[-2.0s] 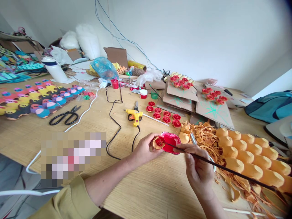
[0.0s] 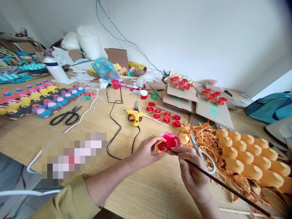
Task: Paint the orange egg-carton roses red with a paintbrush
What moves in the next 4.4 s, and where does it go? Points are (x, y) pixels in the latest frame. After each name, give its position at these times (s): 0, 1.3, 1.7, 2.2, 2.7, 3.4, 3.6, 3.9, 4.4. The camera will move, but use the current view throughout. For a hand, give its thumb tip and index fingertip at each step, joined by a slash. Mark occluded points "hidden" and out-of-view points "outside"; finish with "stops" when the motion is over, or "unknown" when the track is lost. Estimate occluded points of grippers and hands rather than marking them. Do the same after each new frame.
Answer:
orange and red egg-carton rose: (161, 147) (155, 137) (157, 139) (159, 142) stops
long dark paintbrush: (214, 179) (199, 150) (226, 161) (209, 178) (210, 179) (209, 178) (206, 179) (205, 179) (202, 180)
left hand: (164, 153)/(166, 142) (159, 145)/(158, 132) (161, 146)/(160, 135) (164, 149)/(164, 137) (163, 151)/(165, 139) (164, 150)/(164, 139) (163, 148)/(163, 138) stops
right hand: (179, 159)/(178, 159) (180, 151)/(176, 151) (193, 152)/(188, 149) (183, 160)/(178, 159) (183, 159)/(177, 158) (185, 160)/(178, 158) (183, 161)/(176, 159) (183, 161)/(176, 160) (181, 163)/(174, 161)

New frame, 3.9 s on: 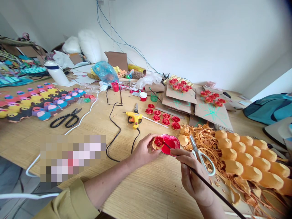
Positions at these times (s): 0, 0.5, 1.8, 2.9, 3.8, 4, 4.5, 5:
orange and red egg-carton rose: (158, 143) (157, 143) (155, 139) (156, 141) (156, 140) (155, 140) (156, 138) (155, 137)
long dark paintbrush: (204, 181) (201, 182) (195, 155) (213, 170) (217, 168) (225, 170) (214, 153) (213, 153)
left hand: (162, 150)/(162, 139) (162, 149)/(162, 139) (159, 147)/(158, 135) (163, 148)/(160, 139) (164, 148)/(158, 137) (162, 148)/(158, 137) (161, 146)/(159, 135) (161, 144)/(159, 134)
right hand: (182, 163)/(176, 162) (180, 165)/(174, 163) (179, 154)/(174, 155) (187, 158)/(180, 156) (189, 158)/(183, 156) (192, 156)/(188, 154) (190, 151)/(189, 148) (189, 152)/(185, 148)

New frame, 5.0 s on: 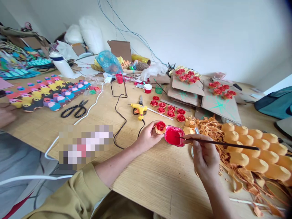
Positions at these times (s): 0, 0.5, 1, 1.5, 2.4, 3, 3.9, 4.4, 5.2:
orange and red egg-carton rose: (160, 128) (161, 128) (161, 130) (162, 132) (163, 135) (163, 134) (163, 135) (161, 131) (161, 132)
long dark paintbrush: (219, 143) (203, 139) (205, 135) (232, 165) (227, 169) (228, 165) (226, 159) (216, 146) (209, 140)
left hand: (166, 135)/(164, 125) (165, 135)/(163, 125) (166, 137)/(163, 127) (167, 140)/(167, 129) (169, 144)/(168, 133) (167, 143)/(167, 132) (168, 144)/(167, 133) (166, 139)/(164, 129) (167, 139)/(165, 129)
right hand: (194, 142)/(190, 138) (189, 143)/(182, 142) (192, 141)/(185, 141) (199, 148)/(192, 147) (193, 150)/(187, 149) (196, 148)/(190, 148) (195, 146)/(190, 145) (189, 144)/(188, 140) (187, 142)/(184, 141)

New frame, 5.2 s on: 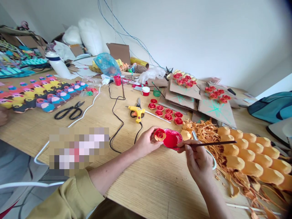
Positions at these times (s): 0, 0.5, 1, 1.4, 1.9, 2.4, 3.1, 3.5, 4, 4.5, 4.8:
long dark paintbrush: (206, 144) (221, 171) (206, 176) (205, 174) (206, 174) (204, 175) (207, 176) (212, 175) (214, 176) (217, 176) (217, 174)
right hand: (185, 146)/(182, 145) (193, 155)/(187, 155) (183, 157)/(177, 155) (184, 160)/(179, 157) (184, 159)/(179, 156) (181, 159)/(175, 156) (181, 158)/(176, 156) (187, 157)/(183, 157) (186, 157)/(180, 156) (187, 157)/(182, 156) (188, 156)/(184, 156)

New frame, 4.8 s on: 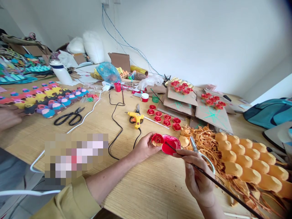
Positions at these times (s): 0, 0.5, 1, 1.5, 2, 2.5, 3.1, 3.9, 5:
orange and red egg-carton rose: (157, 140) (160, 146) (160, 146) (163, 149) (162, 147) (161, 146) (160, 142) (158, 139) (157, 139)
long dark paintbrush: (214, 181) (225, 177) (225, 176) (221, 166) (226, 169) (222, 167) (221, 161) (207, 147) (207, 146)
left hand: (166, 148)/(160, 139) (167, 156)/(166, 143) (167, 157)/(167, 144) (169, 160)/(168, 149) (164, 155)/(162, 152) (163, 153)/(162, 150) (166, 153)/(162, 141) (162, 147)/(160, 138) (165, 147)/(160, 138)
right hand: (187, 163)/(182, 162) (195, 161)/(191, 161) (194, 159)/(189, 159) (196, 156)/(193, 155) (197, 158)/(194, 156) (196, 158)/(191, 157) (194, 154)/(189, 151) (188, 150)/(186, 148) (189, 149)/(185, 149)

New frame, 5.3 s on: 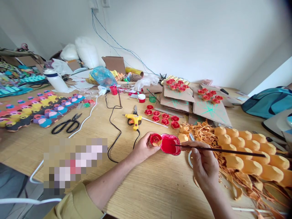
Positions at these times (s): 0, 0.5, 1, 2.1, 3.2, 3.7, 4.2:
long dark paintbrush: (220, 150) (218, 168) (211, 180) (206, 177) (216, 172) (215, 172) (211, 160)
right hand: (193, 148)/(189, 146) (188, 157)/(182, 155) (182, 160)/(176, 159) (181, 160)/(174, 159) (184, 157)/(180, 155) (184, 159)/(179, 158) (188, 155)/(184, 150)

